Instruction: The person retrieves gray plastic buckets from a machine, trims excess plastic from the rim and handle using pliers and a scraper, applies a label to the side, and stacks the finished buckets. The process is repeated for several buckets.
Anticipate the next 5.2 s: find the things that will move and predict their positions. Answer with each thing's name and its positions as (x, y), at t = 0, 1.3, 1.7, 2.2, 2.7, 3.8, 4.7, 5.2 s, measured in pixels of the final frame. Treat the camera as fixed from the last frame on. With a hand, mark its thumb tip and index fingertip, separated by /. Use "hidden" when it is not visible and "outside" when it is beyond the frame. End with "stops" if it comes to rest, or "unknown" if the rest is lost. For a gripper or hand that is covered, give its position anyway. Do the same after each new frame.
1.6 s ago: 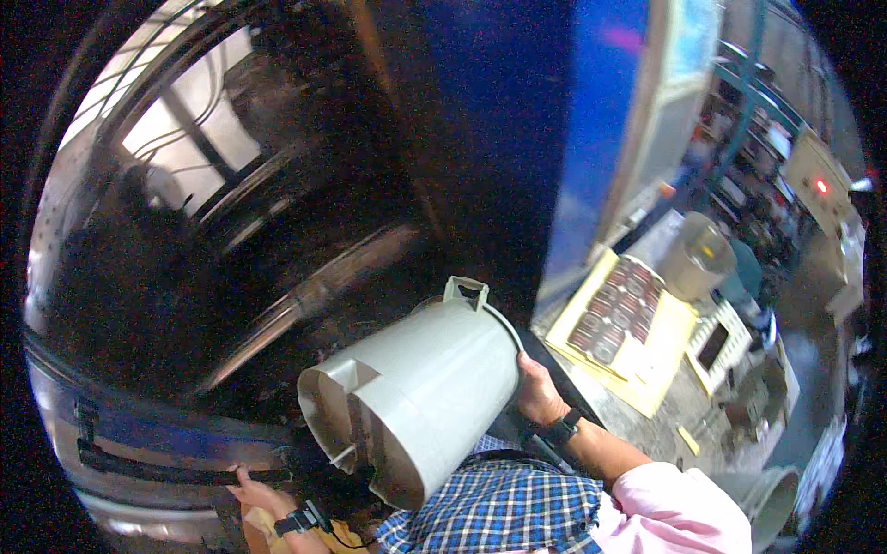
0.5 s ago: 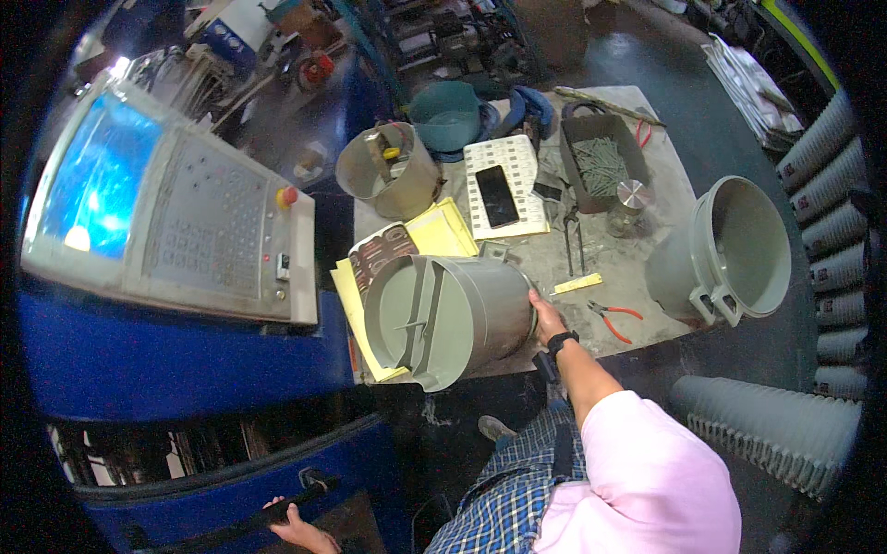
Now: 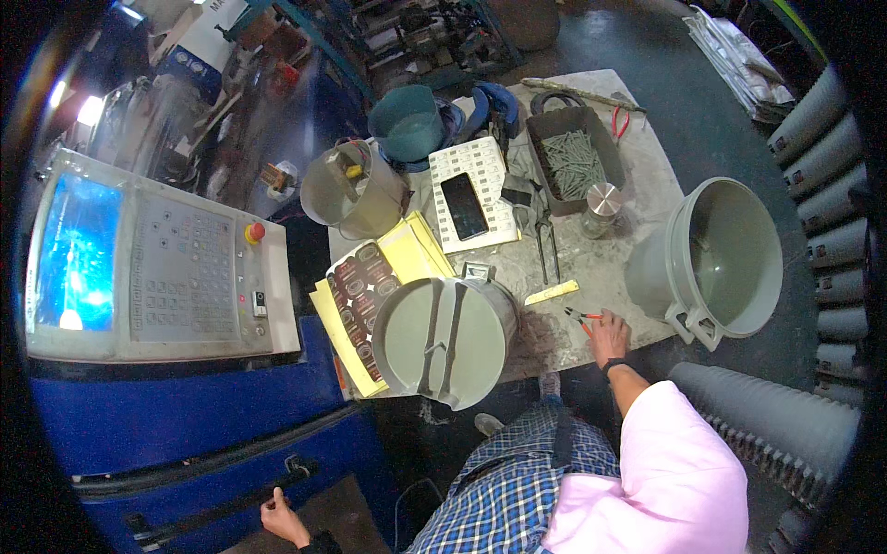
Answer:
gray plastic bucket: (446, 337) (461, 307) (456, 313) (452, 328) (452, 328) (466, 342) (398, 421) (386, 436)
orange-handled cutting pliers: (585, 321) (456, 317) (465, 321) (581, 361) (610, 309) (609, 320) stops
yellow scraper knife: (550, 292) (550, 292) (550, 292) (550, 292) (550, 292) (557, 321) (530, 389) (450, 472)
left hand: (273, 488)/(280, 504) (478, 390)/(473, 381) (459, 307)/(450, 307) (453, 182)/(439, 177) (375, 377)/(376, 375) (405, 366)/(403, 358) (445, 434)/(444, 418) (449, 454)/(449, 438)
right hand: (593, 335)/(598, 323) (486, 315)/(483, 286) (495, 316)/(504, 302) (595, 368)/(603, 365) (591, 320)/(592, 310) (544, 334)/(552, 324) (558, 377)/(550, 358) (472, 466)/(468, 449)

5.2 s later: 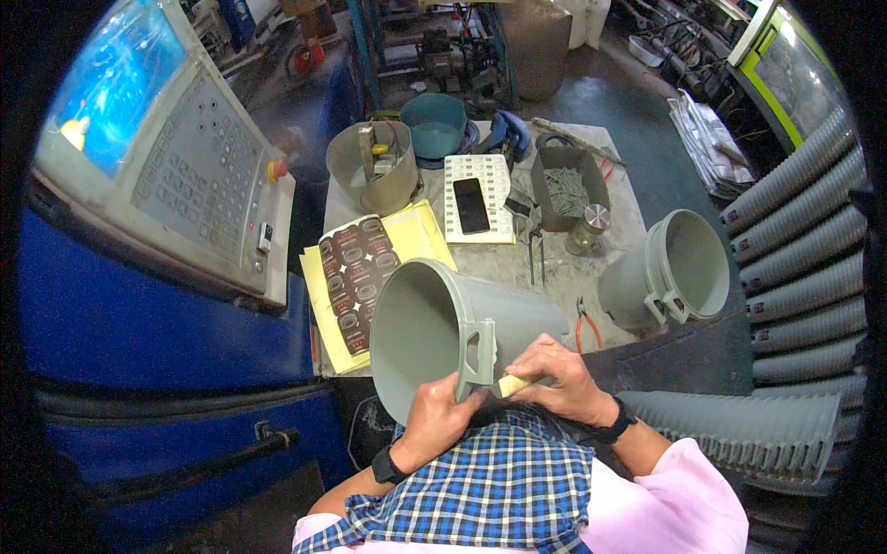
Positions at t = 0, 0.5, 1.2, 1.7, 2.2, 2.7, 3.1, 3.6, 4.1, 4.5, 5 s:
gray plastic bucket: (464, 341) (462, 337) (465, 333) (480, 335) (428, 308) (434, 311) (436, 313) (432, 313) (449, 313) stops
yellow scraper knife: (514, 384) (512, 379) (514, 352) (537, 248) (538, 331) (529, 352) (528, 335) (538, 321) (541, 332) (545, 328) (550, 334)
left hand: (484, 390)/(481, 378) (484, 389)/(481, 375) (479, 380)/(475, 369) (489, 395)/(486, 384) (470, 366)/(471, 358) (483, 366)/(484, 358) (489, 364)/(490, 357) (490, 361)/(491, 354) (498, 365)/(498, 359) stops
right hand: (511, 399)/(516, 374) (512, 394)/(513, 368) (511, 367)/(507, 339) (528, 266)/(532, 253) (535, 341)/(537, 325) (541, 362)/(538, 359) (538, 355)/(536, 351) (548, 343)/(546, 336) (549, 355)/(547, 353) (557, 352)/(552, 346) (549, 346)/(536, 334)

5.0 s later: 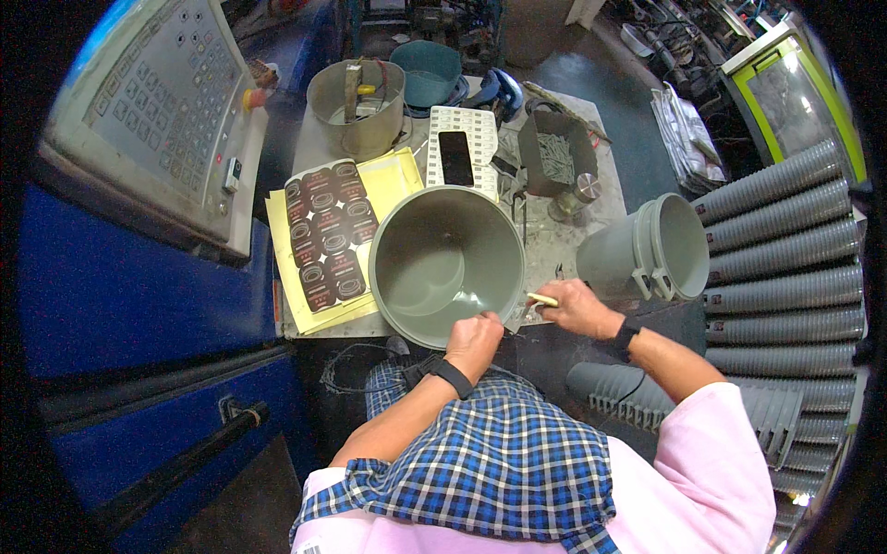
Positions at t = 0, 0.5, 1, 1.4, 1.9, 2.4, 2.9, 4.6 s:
yellow scraper knife: (542, 299) (527, 306) (558, 291) (533, 311) (541, 316) (538, 294) (547, 331) (568, 298)
right hand: (544, 312)/(530, 298) (518, 319)/(521, 309) (539, 289)/(538, 296) (513, 308)/(515, 288) (523, 320)/(521, 288) (523, 301)/(534, 280) (552, 341)/(555, 328) (555, 310)/(562, 299)

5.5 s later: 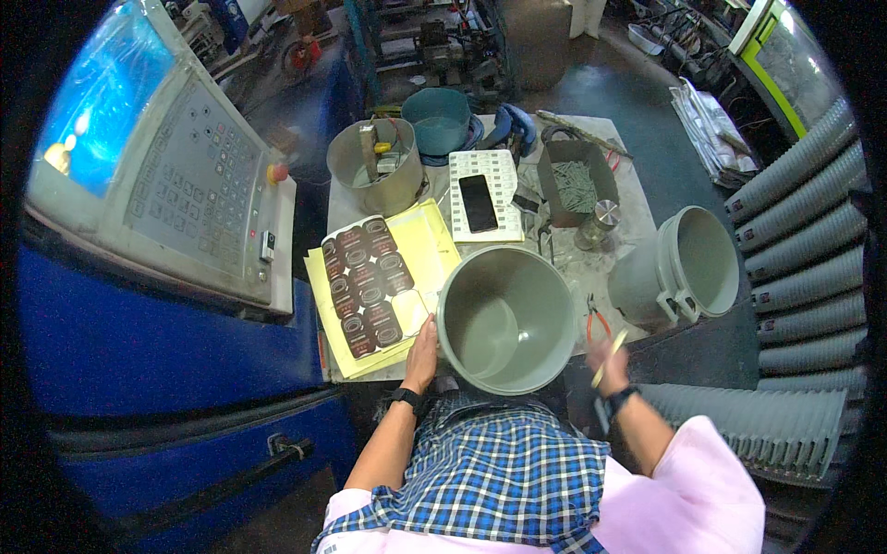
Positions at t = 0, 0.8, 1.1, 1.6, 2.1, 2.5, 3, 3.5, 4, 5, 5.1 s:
gray plastic bucket: (506, 320) (508, 285) (502, 278) stops
yellow scraper knife: (608, 357) (568, 321) (564, 310) (561, 292) stops
brown product label: hidden hidden hidden (384, 322) (384, 322) (384, 322) (390, 315) (396, 311) (397, 310) (413, 296) (427, 311)
left hand: (432, 326)/(431, 315) (476, 336)/(461, 315) (476, 346)/(455, 322) (441, 361)/(420, 347) (381, 361)/(382, 362) (390, 350)/(393, 356) (380, 338)/(387, 338) (385, 336)/(388, 334) (386, 336)/(386, 334) (377, 295)/(386, 292) (398, 290)/(396, 286)
right hand: (604, 329)/(595, 336) (557, 306)/(552, 313) (549, 303)/(546, 305) (573, 283)/(583, 279) (506, 344)/(499, 340) (419, 359)/(413, 355) (391, 339)/(390, 328) (388, 328)/(397, 326) (389, 333)/(394, 324) (434, 318)/(430, 310) (451, 336)/(445, 322)

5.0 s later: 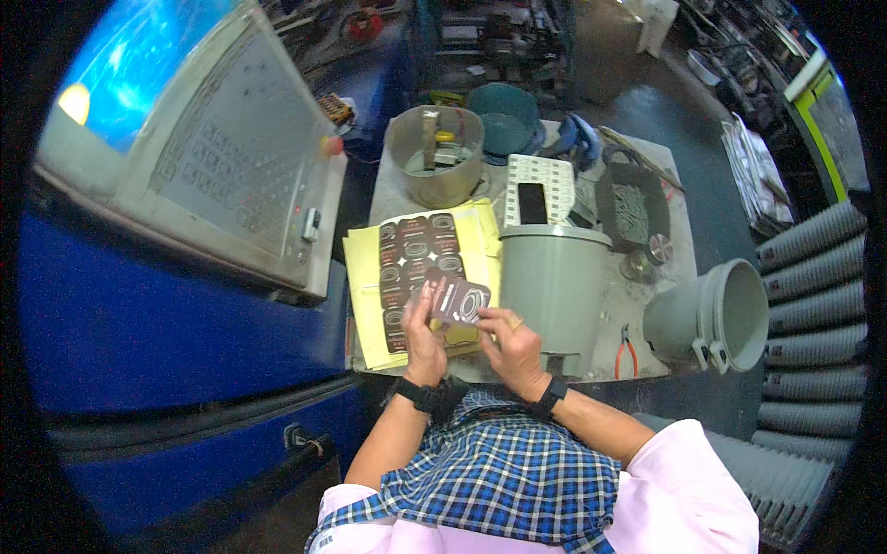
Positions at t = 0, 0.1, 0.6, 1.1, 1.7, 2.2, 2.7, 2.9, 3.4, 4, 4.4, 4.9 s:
sheet of brown labels: (419, 270) (419, 270) (419, 270) (419, 270) (419, 270) (419, 270) (419, 270) (419, 270) (401, 261) (381, 251) (394, 233) (394, 233)
brown product label: (460, 301) (474, 319) (538, 344) (547, 302) (546, 297) (546, 300) (558, 300) (563, 306) (567, 311) (568, 311) (568, 310) (565, 300)
yellow sticker backing sheet: (467, 263) (467, 263) (467, 263) (467, 263) (467, 263) (467, 263) (467, 263) (467, 263) (467, 263) (467, 263) (451, 266) (429, 284)
small white barcode sticker: hidden hidden hidden hidden hidden hidden hidden hidden (469, 304) (469, 304) (478, 299) (494, 316)
left hand: (428, 297)/(436, 294) (452, 297)/(450, 291) (550, 325)/(545, 319) (554, 285)/(551, 259) (553, 282)/(548, 256) (548, 333)/(515, 295) (515, 336)/(490, 306) (481, 328)/(476, 316) (455, 326)/(449, 303) (432, 321)/(409, 306) (437, 317)/(413, 314) (424, 341)/(435, 318)
right hand: (485, 331)/(484, 323) (500, 353)/(498, 339) (568, 365)/(564, 372) (567, 323)/(567, 335) (563, 321)/(565, 326) (565, 278)/(578, 287) (547, 330)/(562, 326) (549, 346)/(565, 343) (550, 344)/(567, 349) (551, 345)/(568, 352) (551, 344)/(568, 351) (489, 326)/(496, 312)

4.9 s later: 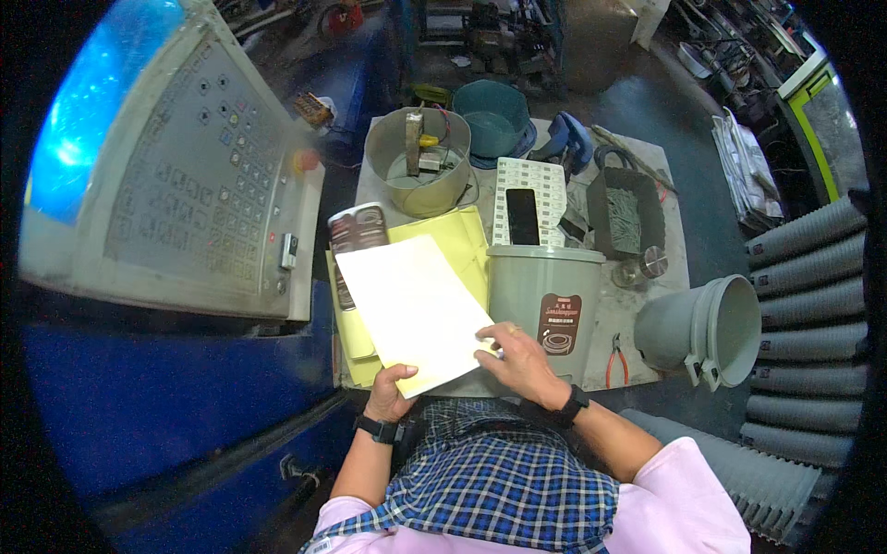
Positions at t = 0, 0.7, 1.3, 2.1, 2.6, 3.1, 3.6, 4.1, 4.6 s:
gray plastic bucket: (542, 313) (542, 313) (542, 313) (551, 299) (551, 312) (517, 423) (627, 297) (785, 307) (745, 295)
blue sliding machine door with black handle: (229, 510) (229, 510) (229, 510) (229, 510) (229, 510) (229, 510) (229, 510) (220, 448) (272, 476)
brown product label: (559, 324) (559, 324) (559, 324) (554, 253) (547, 274) (503, 383) (642, 192) hidden hidden
yellow sticker backing sheet: (416, 313) (404, 356) (420, 292) stops
small white barcode sticker: (485, 343) (511, 404) (605, 358) (590, 336) hidden hidden hidden hidden hidden
left hand: (414, 370)/(424, 342) (432, 449)/(438, 399) (437, 377)/(411, 365) (491, 332)/(500, 282) (468, 351)/(491, 309) (443, 387)/(441, 364) (267, 488)/(245, 475) (261, 480)/(274, 485) (282, 548)/(290, 547)
right hand: (480, 356)/(487, 339) (510, 402)/(511, 394) (619, 364)/(614, 357) (591, 366)/(592, 351) (612, 396)/(605, 390) (604, 384)/(591, 362) (697, 392)/(691, 374) (796, 378)/(791, 382) (783, 344)/(793, 340)

